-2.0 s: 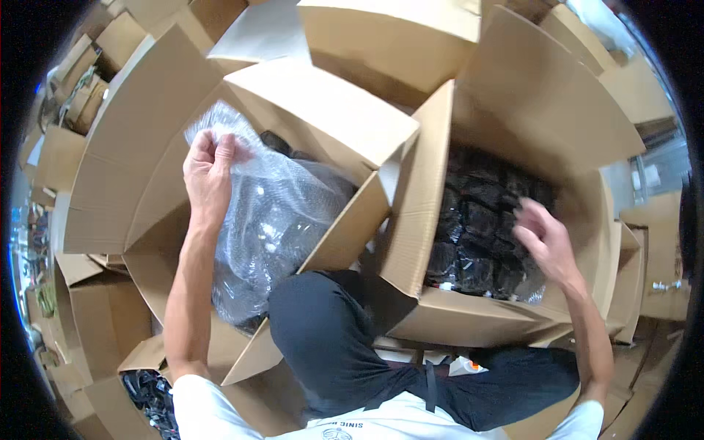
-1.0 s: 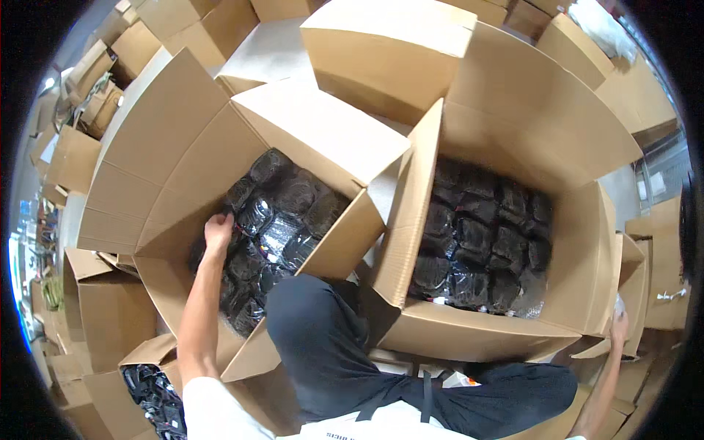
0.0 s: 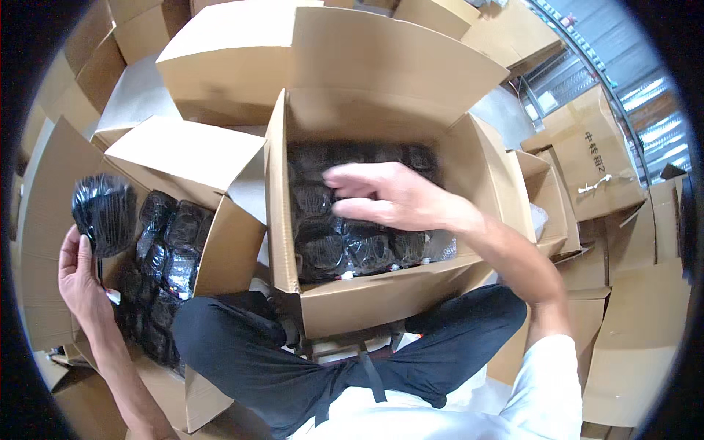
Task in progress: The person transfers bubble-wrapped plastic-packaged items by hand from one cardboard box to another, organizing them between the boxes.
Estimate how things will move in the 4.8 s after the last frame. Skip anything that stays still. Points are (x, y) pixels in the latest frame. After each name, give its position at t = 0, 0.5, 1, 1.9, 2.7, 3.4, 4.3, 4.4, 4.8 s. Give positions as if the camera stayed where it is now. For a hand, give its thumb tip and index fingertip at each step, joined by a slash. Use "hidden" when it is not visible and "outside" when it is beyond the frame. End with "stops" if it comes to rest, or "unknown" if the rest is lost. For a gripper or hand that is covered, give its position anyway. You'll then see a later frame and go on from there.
black plastic-wrapped item: (104, 213) (449, 176) (436, 243) (442, 238) stops
bubble wrap sheet: hidden hidden hidden (481, 330) (564, 322) (484, 224) (471, 165) (480, 178) (468, 248)
left hand: (85, 240)/(82, 227) (328, 234)/(307, 191) (159, 198)/(150, 176) (194, 269)/(189, 269) (562, 286)/(583, 262) (370, 169)/(389, 153) (369, 36)/(309, 66) (392, 61)/(333, 81) (416, 265)/(430, 203)
right hand: (345, 212)/(332, 174) (446, 191)/(449, 171) (440, 255)/(445, 225) (466, 330)/(478, 330) (577, 290)/(578, 287) (530, 206)/(526, 197) (521, 159)/(526, 186) (525, 172)/(530, 187) (500, 295)/(505, 290)

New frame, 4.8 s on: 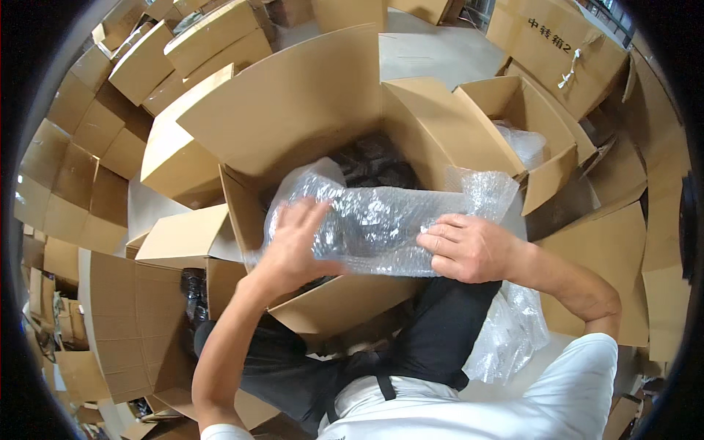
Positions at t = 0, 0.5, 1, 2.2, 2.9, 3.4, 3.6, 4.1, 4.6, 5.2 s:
bubble wrap sheet: (380, 225) (400, 236) (296, 90) (324, 217) stops
black plastic-wrapped item: hidden hidden hidden (199, 321) (168, 243) (292, 186) (302, 190) (284, 193) (260, 196) (260, 196)
black plastic-wrapped item: hidden hidden hidden (219, 291) (219, 291) (219, 291) (223, 291) (189, 276) (307, 175) (302, 177)
left hand: (339, 259)/(323, 202) (338, 295)/(339, 279) (165, 178)/(170, 151) (197, 321)/(195, 327) (158, 265)/(151, 255) (225, 300)/(221, 304) (239, 288)/(242, 300) (168, 278)/(170, 271) (190, 305)/(196, 307) (201, 290)/(201, 293)
right hand: (447, 260)/(448, 253) (460, 289)/(453, 270) (409, 75)/(406, 69) (421, 211)/(423, 207) (174, 239)/(178, 220) (292, 179)/(297, 179) (296, 183)/(305, 182) (214, 220)/(209, 199) (304, 159)/(304, 160) (302, 169)/(307, 162)

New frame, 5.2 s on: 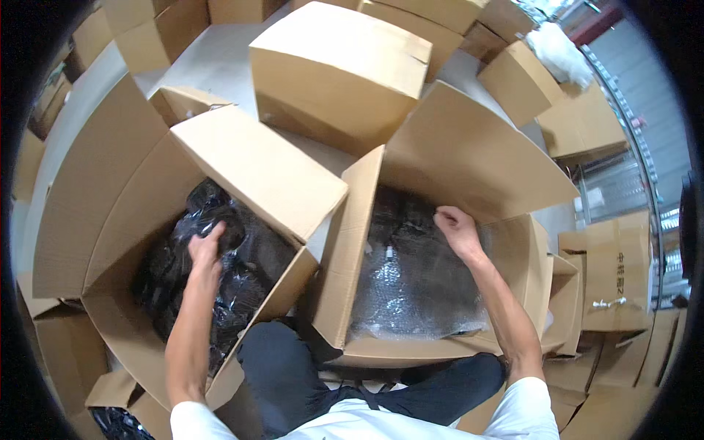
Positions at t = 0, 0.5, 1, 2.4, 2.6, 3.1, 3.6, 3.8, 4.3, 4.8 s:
black plastic-wrapped item: (217, 229) (425, 232) (453, 236) (454, 229) stops
black plastic-wrapped item: (206, 197) (206, 197) (202, 202) (326, 229) (453, 252) (497, 242) (478, 238) stops
black plastic-wrapped item: hidden hidden (156, 267) hidden hidden hidden (156, 257) (144, 255) (361, 261) (385, 255)
left hand: (220, 222)/(213, 220) (279, 237)/(273, 216) (195, 201)/(185, 208) (291, 243)/(294, 221) (397, 276)/(401, 261) (172, 250)/(177, 240) (159, 254)/(151, 265) (160, 240)/(152, 251) (307, 298)/(292, 258) (185, 266)/(186, 260)
right hand: (435, 219)/(437, 212) (450, 242)/(446, 230) (463, 235)/(469, 230) (396, 293)/(403, 231) (470, 264)/(457, 237) (483, 242)/(477, 241) (496, 271)/(494, 272) (486, 267)/(485, 266) (417, 293)/(395, 214) (385, 246)/(384, 244)

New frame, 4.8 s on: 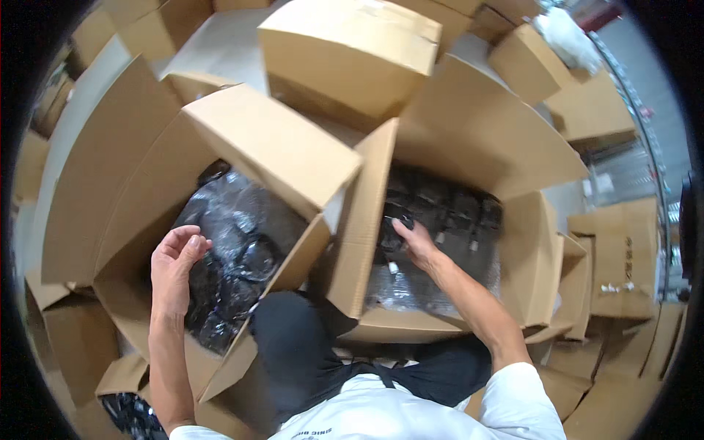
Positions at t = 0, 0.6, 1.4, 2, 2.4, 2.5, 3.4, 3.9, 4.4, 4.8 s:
black plastic-wrapped item: (256, 257) (269, 242) (442, 233) (427, 240) stops
black plastic-wrapped item: (236, 297) hidden hidden (243, 291) (196, 244) (316, 241) (458, 251) stops
black plastic-wrapped item: (181, 280) (181, 280) (181, 280) (181, 280) (192, 276) (195, 275) (208, 270) (462, 221) (490, 254) (483, 259)
left hand: (200, 237)/(201, 232) (260, 238)/(242, 235) (221, 254)/(216, 244) (242, 285)/(229, 286) (195, 263)/(188, 248) (299, 299)/(284, 249) (194, 256)/(188, 261) (382, 235)/(354, 170) (179, 247)/(180, 239) (164, 283)/(168, 295)
right hand: (398, 220)/(396, 218) (405, 227)/(415, 212) (454, 225)/(449, 219) (455, 239)/(457, 235) (415, 260)/(419, 206) (414, 308)/(418, 193) (475, 252)/(477, 253) (478, 259)/(460, 191) (493, 248)/(491, 253) (496, 263)/(499, 258)

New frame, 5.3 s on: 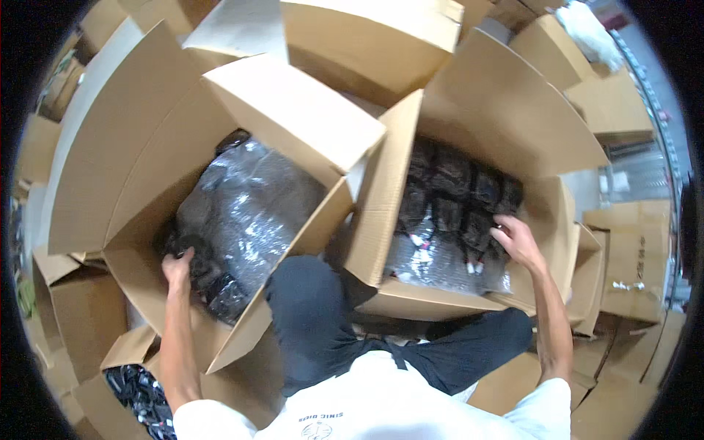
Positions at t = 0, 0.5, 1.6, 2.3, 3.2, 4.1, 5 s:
black plastic-wrapped item: (192, 255) (423, 169) (408, 254) stops
black plastic-wrapped item: (168, 239) hidden (165, 239) (462, 259) (441, 262) stops
black plastic-wrapped item: (227, 298) (227, 298) (227, 298) (227, 298) (230, 258) (478, 273) (471, 271)
left hand: (191, 247)/(182, 243) (345, 222)/(325, 160) (162, 229)/(162, 231) (229, 190)/(233, 184) (230, 264)/(220, 261) (243, 198)/(243, 183) (222, 145)/(219, 149)
right hand: (495, 233)/(498, 220) (450, 232)/(471, 153) (432, 242)/(433, 237) (468, 245)/(467, 239) (473, 247)/(476, 234) (484, 267)/(480, 261) (505, 281)/(508, 269)

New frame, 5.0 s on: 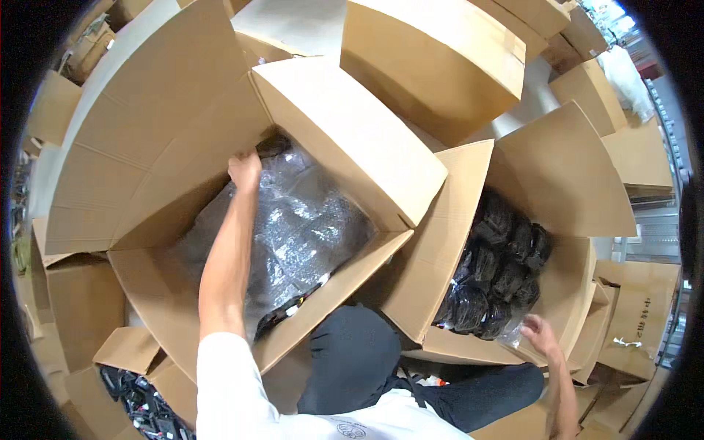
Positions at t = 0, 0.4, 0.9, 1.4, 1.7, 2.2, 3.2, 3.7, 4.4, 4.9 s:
black plastic-wrapped item: (273, 145) (279, 146) (578, 274) (511, 325) (513, 330) stops
bubble wrap sheet: (284, 231) (307, 236) (307, 236) (307, 236) (307, 236) (342, 235) (579, 328) stops
bubble wrap sheet: hidden hidden hidden hidden hidden hidden (481, 412) (521, 397) (568, 331) (572, 252)
left hand: (258, 148)/(254, 151) (274, 150)/(265, 147) (510, 307)/(521, 221) (249, 226)/(239, 205) (259, 267)/(254, 247) (243, 239)/(242, 238) (473, 344)/(472, 328) (556, 410)/(577, 390) (606, 211)/(600, 212) (477, 254)/(485, 253)
right hand: (523, 332)/(527, 319) (532, 336)/(535, 323) (579, 316)/(600, 248) (516, 327)/(524, 321) (515, 333)/(524, 330) (524, 329)/(528, 316) (484, 385)/(491, 385) (535, 390)/(532, 388) (591, 343)/(592, 340) (572, 316)/(571, 310)

